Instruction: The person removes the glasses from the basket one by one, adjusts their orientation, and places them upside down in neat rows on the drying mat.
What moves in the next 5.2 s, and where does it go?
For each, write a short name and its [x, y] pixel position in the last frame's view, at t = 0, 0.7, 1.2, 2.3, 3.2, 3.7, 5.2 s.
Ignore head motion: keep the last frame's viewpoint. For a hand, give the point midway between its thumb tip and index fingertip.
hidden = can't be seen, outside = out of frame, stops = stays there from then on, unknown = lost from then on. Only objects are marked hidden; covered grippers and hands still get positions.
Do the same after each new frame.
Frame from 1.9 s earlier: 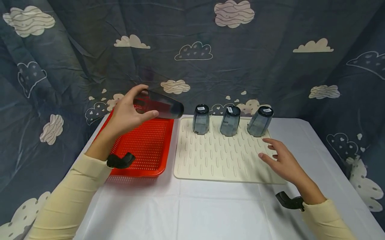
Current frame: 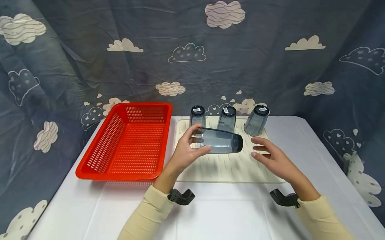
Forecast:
smoky blue drinking glass: [219, 141] [220, 146] [217, 146] [217, 147] [233, 139] [254, 133] [264, 138]
left hand: [212, 136] [212, 140] [209, 141] [208, 142] [208, 147] [204, 146] [203, 145]
right hand: [256, 145] [245, 143] [231, 143] [232, 143] [249, 135] [269, 125] [269, 128]

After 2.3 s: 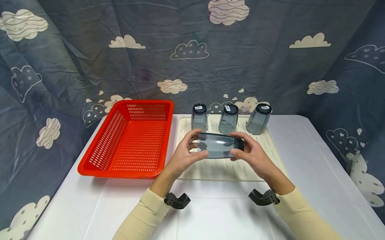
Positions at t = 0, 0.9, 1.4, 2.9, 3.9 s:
smoky blue drinking glass: [219, 145] [236, 138] [257, 132] [266, 136] [261, 138]
left hand: [210, 141] [210, 145] [206, 144] [205, 144] [208, 149]
right hand: [234, 142] [251, 133] [272, 124] [272, 127] [267, 130]

